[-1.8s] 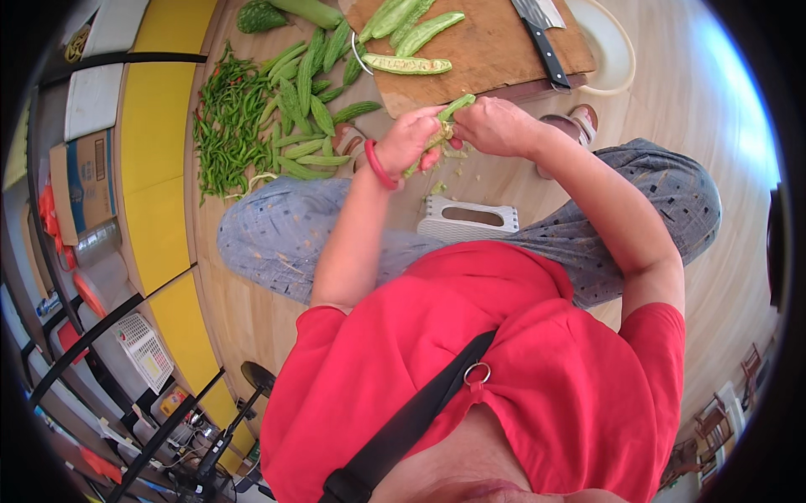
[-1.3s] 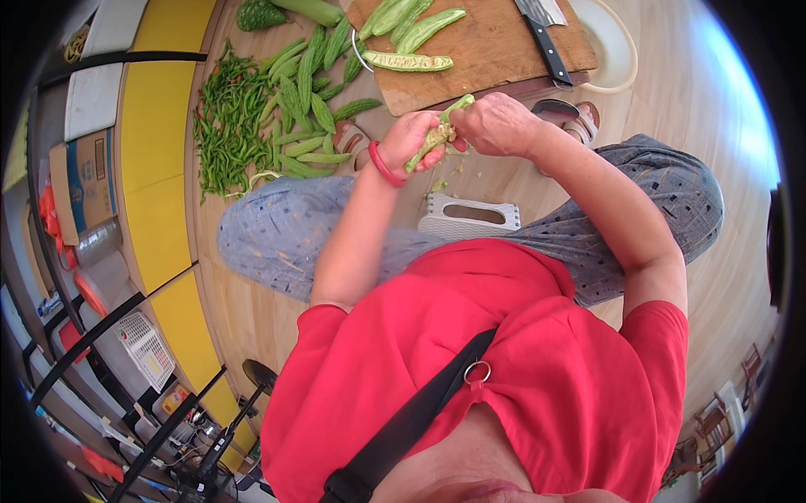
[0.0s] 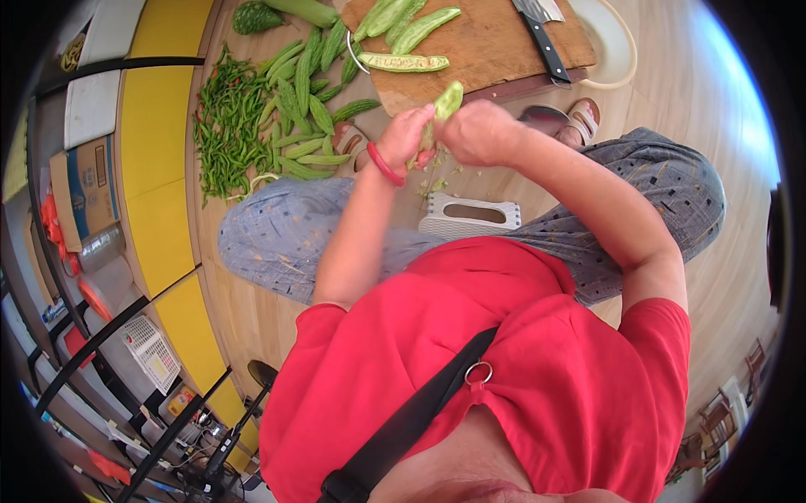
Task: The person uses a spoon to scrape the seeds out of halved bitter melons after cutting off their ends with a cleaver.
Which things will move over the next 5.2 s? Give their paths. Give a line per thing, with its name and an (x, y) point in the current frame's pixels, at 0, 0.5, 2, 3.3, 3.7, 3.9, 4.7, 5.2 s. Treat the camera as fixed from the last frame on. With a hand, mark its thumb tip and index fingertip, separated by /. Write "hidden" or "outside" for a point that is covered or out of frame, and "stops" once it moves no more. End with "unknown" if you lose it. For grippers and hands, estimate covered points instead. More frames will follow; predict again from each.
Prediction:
bitter melon half: (436, 116) (425, 106) (417, 112) (402, 96) (408, 87) (417, 89) (414, 95) (406, 91)
metal spoon: (484, 110) (482, 104) (475, 119) (465, 157) (467, 115) stops
left hand: (433, 105)/(447, 122) (411, 86)/(434, 99) (409, 93)/(429, 105) (384, 75)/(414, 85) (392, 84)/(417, 83) (405, 86)/(430, 82) (401, 89)/(429, 84) (395, 84)/(421, 79)
right hand: (448, 146)/(454, 143) (446, 106)/(458, 100) (445, 119)/(447, 116) (419, 166)/(436, 157) (432, 111)/(439, 108) (435, 122)/(442, 120) (411, 147)/(440, 125) (408, 139)/(436, 122)

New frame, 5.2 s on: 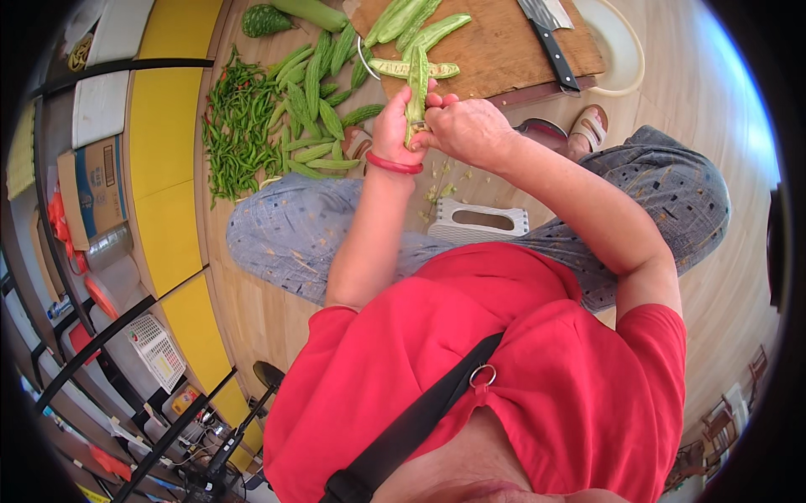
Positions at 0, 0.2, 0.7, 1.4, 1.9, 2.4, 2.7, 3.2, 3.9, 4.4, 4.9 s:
bitter melon half: (417, 97) (415, 97) (401, 82) (424, 95) (419, 98) (393, 84) (397, 84) (406, 85) (394, 91) (401, 86) (377, 92)
metal spoon: (479, 128) (479, 129) (480, 122) (479, 130) (473, 134) (461, 152) (467, 135) (472, 136) (472, 140) (461, 140) (455, 129)
left hand: (406, 90)/(432, 85) (407, 90)/(427, 86) (387, 74)/(419, 78) (407, 88)/(436, 86) (411, 91)/(432, 94) (386, 77)/(411, 72) (384, 75)/(412, 70) (398, 76)/(422, 75) (387, 91)/(410, 90) (391, 92)/(416, 95) (372, 88)/(391, 87)
right hand: (418, 145)/(447, 128) (421, 142)/(446, 122) (438, 119)/(451, 115) (442, 132)/(449, 130) (447, 138)/(452, 132) (436, 158)/(442, 150) (436, 136)/(439, 136) (435, 141)/(441, 139) (437, 141)/(442, 144) (431, 144)/(436, 146) (439, 135)/(441, 141)

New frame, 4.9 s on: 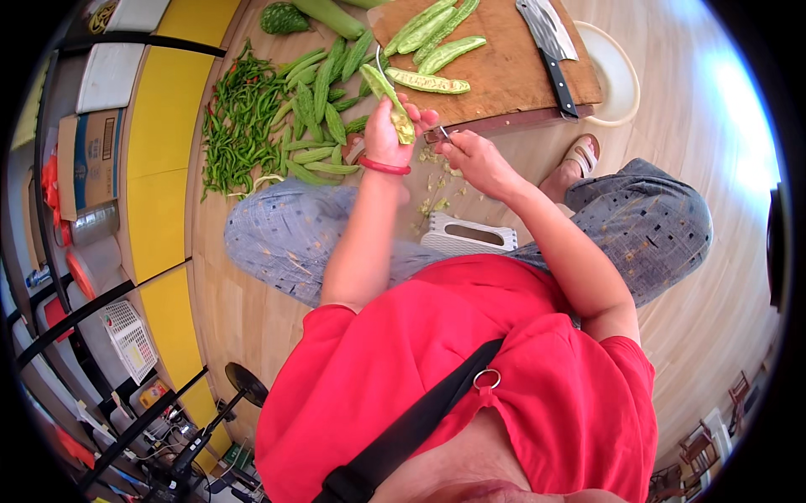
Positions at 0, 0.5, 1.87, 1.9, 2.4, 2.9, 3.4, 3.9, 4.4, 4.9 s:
bitter melon half: (390, 102) (410, 101) (415, 115) (415, 116) (409, 134) (409, 110) (415, 117) (404, 107) stops
metal spoon: (461, 146) (467, 161) (474, 177) (475, 177) (456, 169) (476, 148) (469, 163) (462, 171) (464, 166) (468, 166)
left hand: (386, 98)/(404, 99) (411, 102)/(424, 108) (414, 120)/(426, 126) (413, 121)/(425, 127) (410, 130)/(422, 129) (411, 109)/(425, 103) (409, 109)/(429, 120) (394, 100)/(410, 110) stops
right hand: (445, 150)/(446, 156) (432, 159)/(445, 162) (442, 167)/(444, 170) (442, 168)/(444, 170) (438, 165)/(443, 168) (452, 143)/(454, 145) (445, 158)/(449, 159) (433, 169)/(445, 169) (436, 157)/(444, 162) (438, 164)/(446, 164)

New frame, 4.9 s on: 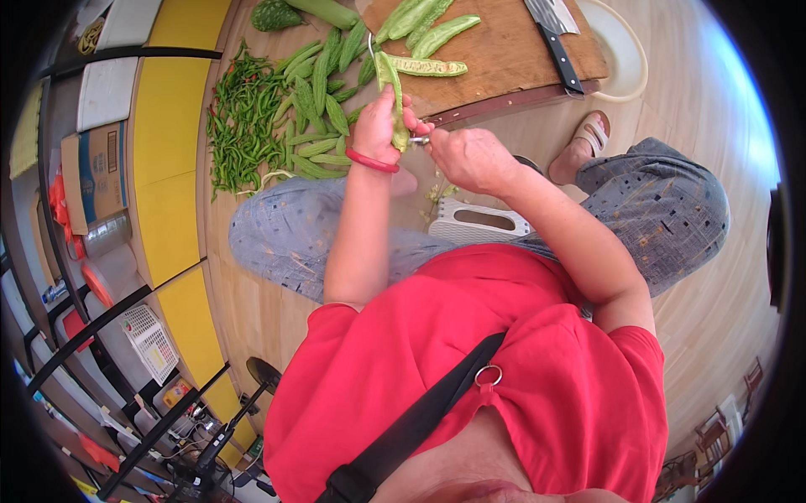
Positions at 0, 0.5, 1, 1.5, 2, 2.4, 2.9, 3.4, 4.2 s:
bitter melon half: (394, 99) (374, 70) (455, 15) stops
bitter melon half: (424, 67) (424, 67) (424, 67) (424, 67) (427, 65) (428, 87) (443, 92) (435, 108) (442, 111)
metal spoon: (471, 152) (477, 163) (475, 137) (465, 148) (487, 105) (489, 119) (475, 133) (508, 107) (493, 127)
left hand: (387, 86)/(407, 100) (382, 86)/(378, 90) (441, 32)/(433, 22) (388, 72)/(377, 72) (417, 84)/(402, 72) (412, 84)/(410, 76) (429, 86)/(447, 86) (425, 97)/(440, 103) (430, 102)/(445, 101)
right hand: (439, 152)/(448, 151) (448, 165)/(450, 161) (469, 138)/(468, 138) (450, 145)/(448, 143) (477, 99)/(484, 96) (463, 97)/(470, 96) (444, 105)/(440, 114) (480, 93)/(483, 97) (452, 122)/(471, 124)

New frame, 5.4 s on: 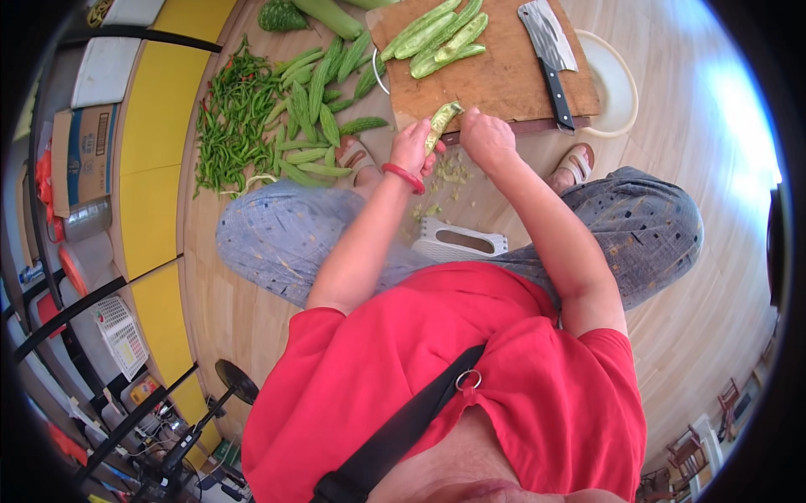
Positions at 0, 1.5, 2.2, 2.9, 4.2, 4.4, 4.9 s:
bitter melon half: (437, 126) (437, 135) (420, 128) (429, 137) (430, 137) (428, 131) (432, 137)
metal spoon: (487, 133) (481, 157) (473, 151) (473, 160) (475, 161) (476, 153) (470, 160)
left hand: (425, 121)/(437, 123) (427, 124)/(432, 141) (410, 115)/(427, 126) (419, 129)/(427, 143) (421, 133)/(429, 147) (418, 123)/(432, 135) (421, 130)/(433, 144)
right hand: (471, 124)/(475, 127) (434, 156)/(456, 159) (444, 144)/(450, 146) (435, 159)/(447, 159) (430, 165)/(442, 165) (437, 150)/(452, 149) (440, 158)/(444, 163)

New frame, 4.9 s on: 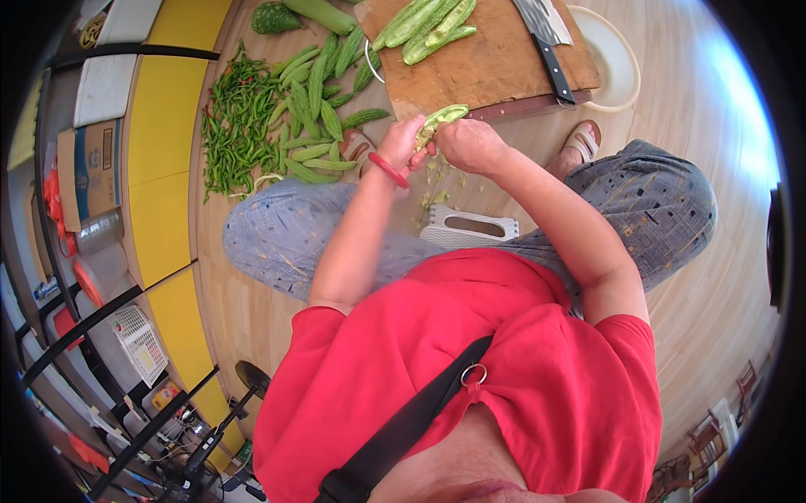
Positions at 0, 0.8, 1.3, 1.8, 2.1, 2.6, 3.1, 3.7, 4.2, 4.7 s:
bitter melon half: (433, 123) (433, 113) (434, 124) (437, 129) (441, 134) (434, 131) (407, 94) (424, 107) (400, 90) (392, 97)
metal spoon: (474, 145) (469, 136) (469, 142) (470, 148) (472, 148) (475, 148) (472, 128) (472, 148) (469, 144) (468, 139)
left hand: (421, 117)/(434, 130) (418, 109)/(433, 123) (421, 117)/(432, 131) (429, 118)/(434, 136) (435, 126)/(437, 145) (422, 119)/(430, 136) (395, 85)/(416, 92) (411, 103)/(425, 109) (387, 85)/(412, 86) (395, 91)/(412, 81)
right hand: (442, 144)/(447, 149) (439, 140)/(449, 139) (435, 148)/(448, 146) (440, 154)/(449, 153) (440, 158)/(449, 158) (438, 159)/(444, 156) (436, 119)/(444, 119) (431, 142)/(432, 142) (431, 141)/(436, 138) (433, 115)/(436, 118)

